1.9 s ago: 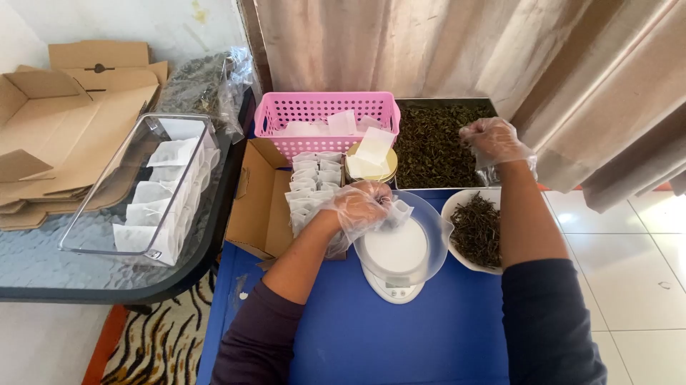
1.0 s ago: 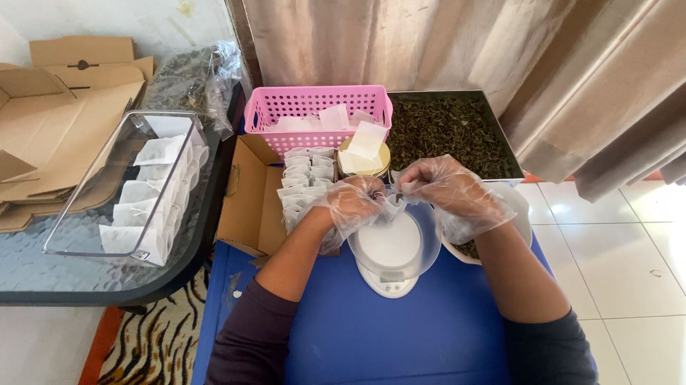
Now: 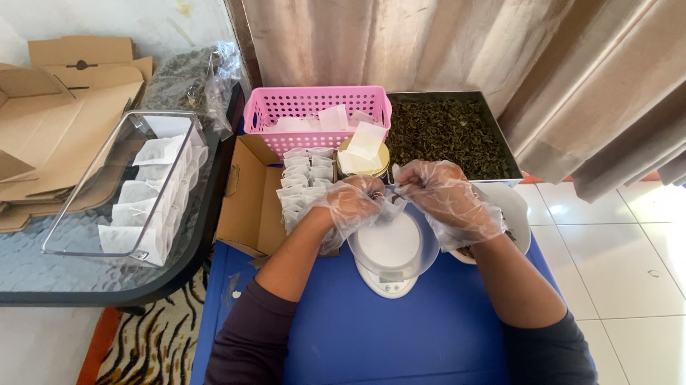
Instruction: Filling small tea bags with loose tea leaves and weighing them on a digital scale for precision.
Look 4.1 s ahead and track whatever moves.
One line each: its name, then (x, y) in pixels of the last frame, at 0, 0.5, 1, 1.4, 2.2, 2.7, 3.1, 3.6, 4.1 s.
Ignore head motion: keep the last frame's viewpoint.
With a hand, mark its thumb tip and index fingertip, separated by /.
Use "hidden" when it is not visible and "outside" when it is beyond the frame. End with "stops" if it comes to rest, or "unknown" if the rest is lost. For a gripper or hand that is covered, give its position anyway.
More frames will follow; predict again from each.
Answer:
small white tea bag: (390, 207) (387, 209) (391, 204) (390, 206) (385, 203) (389, 201) (385, 211) (378, 213) (370, 213)
left hand: (379, 197)/(382, 199) (377, 199)/(380, 199) (377, 190)/(378, 193) (385, 193)/(384, 196) (374, 195)/(374, 197) (377, 183)/(374, 186) (377, 191)/(377, 195) (354, 196)/(353, 190) (360, 204)/(362, 199)
right hand: (401, 190)/(392, 182) (402, 196)/(390, 197) (410, 201)/(403, 195) (402, 203)/(400, 202) (411, 209)/(392, 224) (398, 192)/(394, 191) (395, 201)/(389, 198) (389, 206)/(385, 204) (376, 203)/(372, 205)

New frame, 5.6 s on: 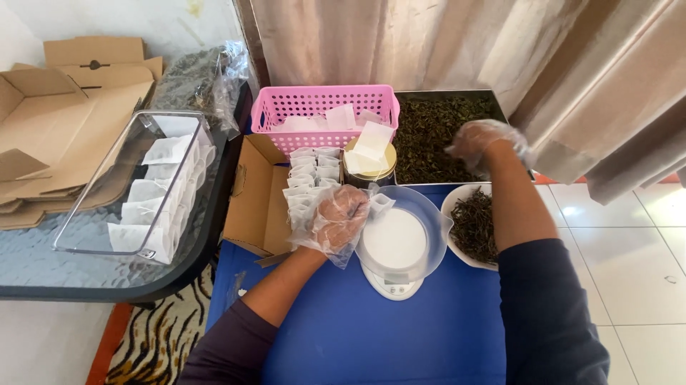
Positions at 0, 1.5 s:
right hand: (460, 164)/(456, 159) (441, 139)/(448, 141)

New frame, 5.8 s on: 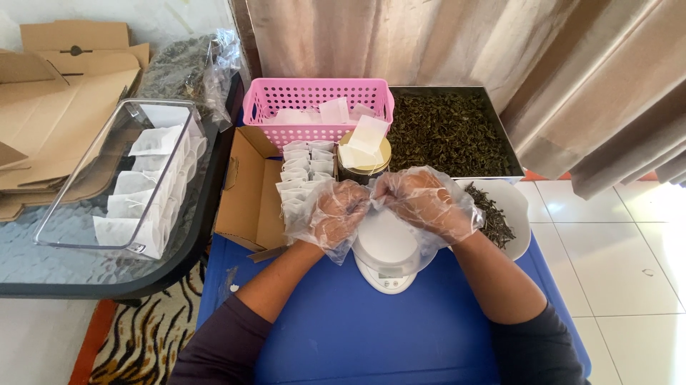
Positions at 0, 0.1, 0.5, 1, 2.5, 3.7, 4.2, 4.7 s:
left hand: (349, 194)/(351, 196) (349, 194)/(351, 196) (356, 203)/(359, 200) (359, 205)/(361, 203) stops
right hand: (381, 203)/(376, 203) (395, 188)/(380, 200) (398, 206)/(389, 205) (407, 187)/(389, 194) (428, 136)/(431, 133) (416, 221)/(400, 180) (441, 178)/(440, 133) (444, 148)/(452, 144)

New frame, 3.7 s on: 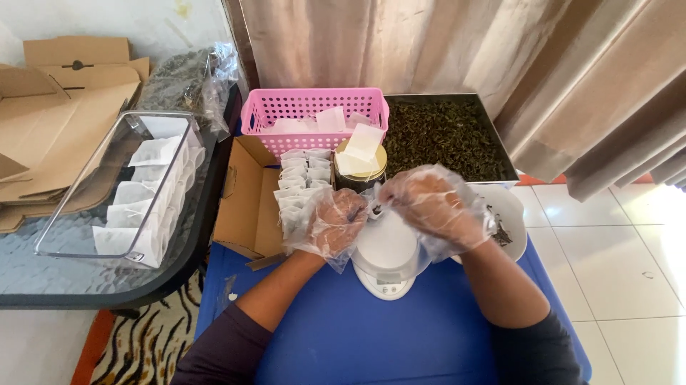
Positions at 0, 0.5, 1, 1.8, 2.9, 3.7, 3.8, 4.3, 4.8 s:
right hand: (416, 224)/(399, 184) (439, 183)/(437, 139) (441, 154)/(449, 150) (443, 163)/(444, 158) (421, 152)/(423, 150) (425, 156)/(427, 160) (418, 153)/(419, 157) (409, 190)/(381, 201) (440, 223)/(406, 192)

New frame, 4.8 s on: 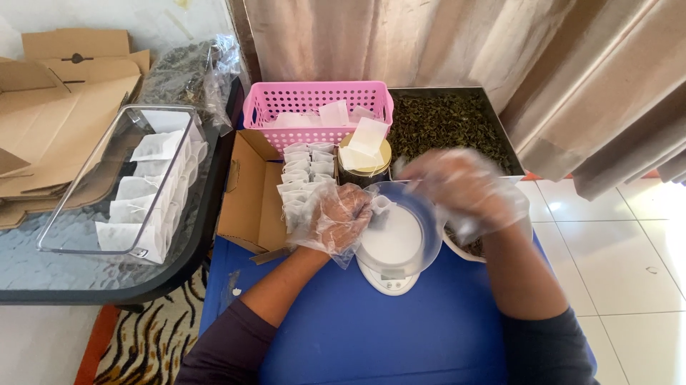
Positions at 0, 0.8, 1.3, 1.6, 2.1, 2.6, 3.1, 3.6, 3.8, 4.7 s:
right hand: (451, 219)/(415, 188) (425, 140)/(428, 142) (419, 141)/(427, 143) (413, 157)/(413, 162) (389, 199)/(380, 201) (383, 194)/(372, 195) (416, 154)/(412, 157) (413, 188)/(383, 199) (412, 187)/(397, 186) (395, 207)/(388, 212)

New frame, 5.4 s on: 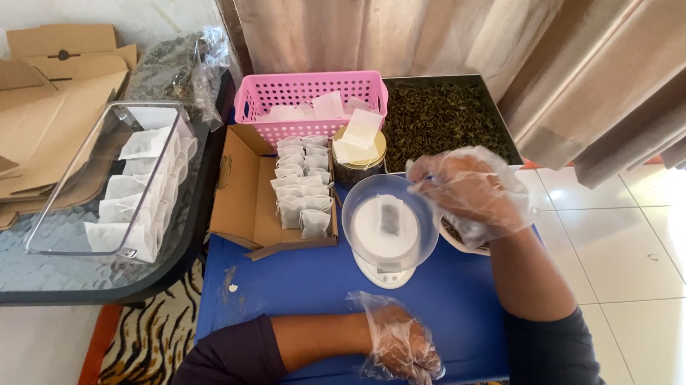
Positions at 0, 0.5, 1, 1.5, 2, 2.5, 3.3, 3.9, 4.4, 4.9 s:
small white tea bag: (389, 216) (389, 216) (389, 216) (389, 216) (398, 227) (291, 216) hidden hidden (295, 224) (295, 224)
left hand: (421, 359)/(421, 358) (424, 378)/(431, 369) (423, 373)/(424, 369) (424, 378)/(428, 371) (430, 384)/(422, 374) (429, 380)/(427, 372) (433, 380)/(419, 374) (431, 380)/(426, 373) stops
right hand: (455, 183)/(420, 181) (451, 161)/(419, 177) (415, 198)/(417, 197) (414, 194)/(411, 195) (400, 208)/(396, 209) (306, 195)/(309, 209) (312, 202)/(313, 202) (299, 201)/(288, 195) (370, 108)/(361, 119) (409, 115)/(392, 119)

